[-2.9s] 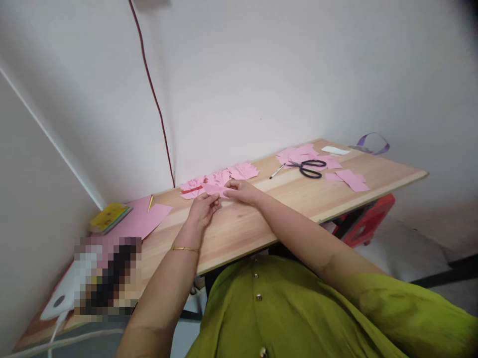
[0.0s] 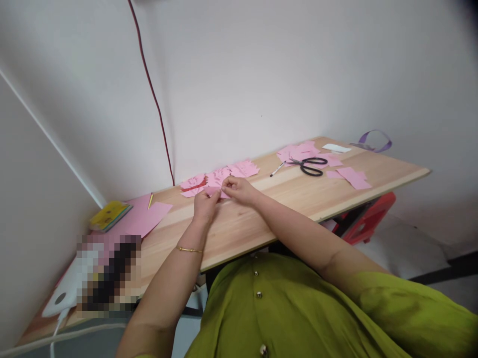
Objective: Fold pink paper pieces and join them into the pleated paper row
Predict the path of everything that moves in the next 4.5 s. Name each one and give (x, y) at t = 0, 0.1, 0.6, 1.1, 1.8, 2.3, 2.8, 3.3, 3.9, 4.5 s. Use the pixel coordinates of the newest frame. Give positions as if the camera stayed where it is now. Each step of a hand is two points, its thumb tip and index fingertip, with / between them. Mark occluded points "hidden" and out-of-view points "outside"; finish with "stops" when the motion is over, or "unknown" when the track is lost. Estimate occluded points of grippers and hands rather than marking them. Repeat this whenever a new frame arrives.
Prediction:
left hand: (223, 189)/(221, 191) (226, 191)/(222, 190) (229, 194)/(225, 193) (229, 193)/(226, 196) (221, 185)/(222, 191) (218, 185)/(220, 192) (228, 193)/(222, 195) (230, 194)/(226, 199) (233, 195)/(228, 199) (223, 190)/(218, 192)

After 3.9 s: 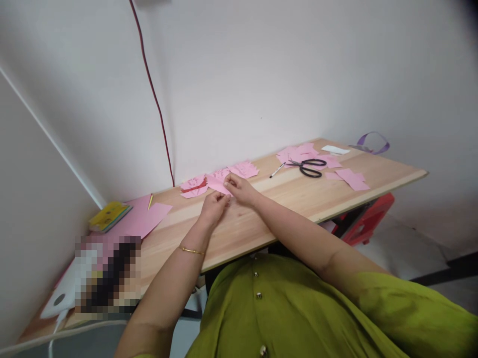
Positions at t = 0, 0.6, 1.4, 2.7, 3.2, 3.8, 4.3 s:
left hand: (232, 196)/(228, 200) (223, 191)/(218, 193) (225, 192)/(219, 197) (213, 185)/(213, 190) (220, 191)/(217, 192) (222, 192)/(218, 193) (218, 187)/(214, 189)
right hand: (224, 185)/(228, 186) (225, 186)/(227, 190) (226, 188)/(229, 191) (228, 187)/(231, 190) (224, 191)/(227, 194) (224, 188)/(227, 191) (218, 193)/(221, 196)

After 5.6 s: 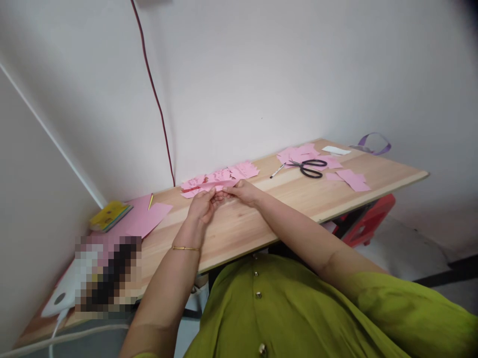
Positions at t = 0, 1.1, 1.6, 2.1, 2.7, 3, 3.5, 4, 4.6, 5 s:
right hand: (221, 190)/(221, 193) (223, 190)/(221, 187) (222, 195)/(219, 193) (222, 195)/(221, 193) (222, 198)/(221, 195) (222, 197)/(222, 194) (223, 196)/(224, 191) (223, 195)/(227, 189) (223, 187)/(227, 185) (224, 197)/(224, 188)

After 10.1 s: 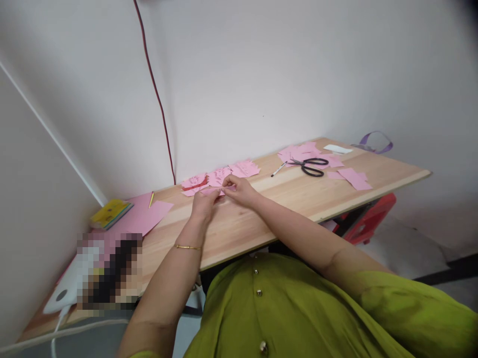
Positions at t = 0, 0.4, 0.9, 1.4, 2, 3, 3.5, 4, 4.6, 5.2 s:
left hand: (221, 190)/(221, 188) (222, 190)/(222, 191) (225, 190)/(223, 190) (223, 190)/(219, 191) (224, 191)/(220, 192) (217, 182)/(220, 189) (228, 192)/(223, 198) (233, 197)/(228, 200) (223, 187)/(214, 195) (222, 189)/(214, 194)

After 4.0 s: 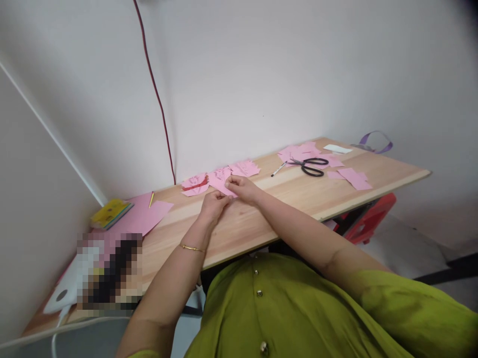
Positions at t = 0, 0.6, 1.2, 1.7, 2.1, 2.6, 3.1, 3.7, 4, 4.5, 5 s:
folded pink paper piece: (221, 187) (223, 190) (223, 188) (223, 190) (223, 189) (222, 190) (222, 192) (223, 195) (224, 197) (226, 200) (223, 184)
left hand: (233, 197)/(228, 200) (223, 187)/(214, 195) (222, 189)/(214, 194) (222, 188)/(217, 192) (222, 188)/(218, 192) (222, 191)/(219, 191) (224, 190)/(219, 189) (225, 192)/(220, 193) (220, 192)/(221, 191) (223, 196)/(225, 199) (216, 189)/(217, 193)
right hand: (225, 186)/(227, 188) (225, 188)/(228, 189) (226, 184)/(228, 189) (226, 187)/(228, 189) (226, 187)/(229, 190) (226, 187)/(227, 189) (227, 190)/(228, 191) (227, 193)/(228, 194) (228, 195)/(228, 197) (227, 197)/(227, 199) unknown

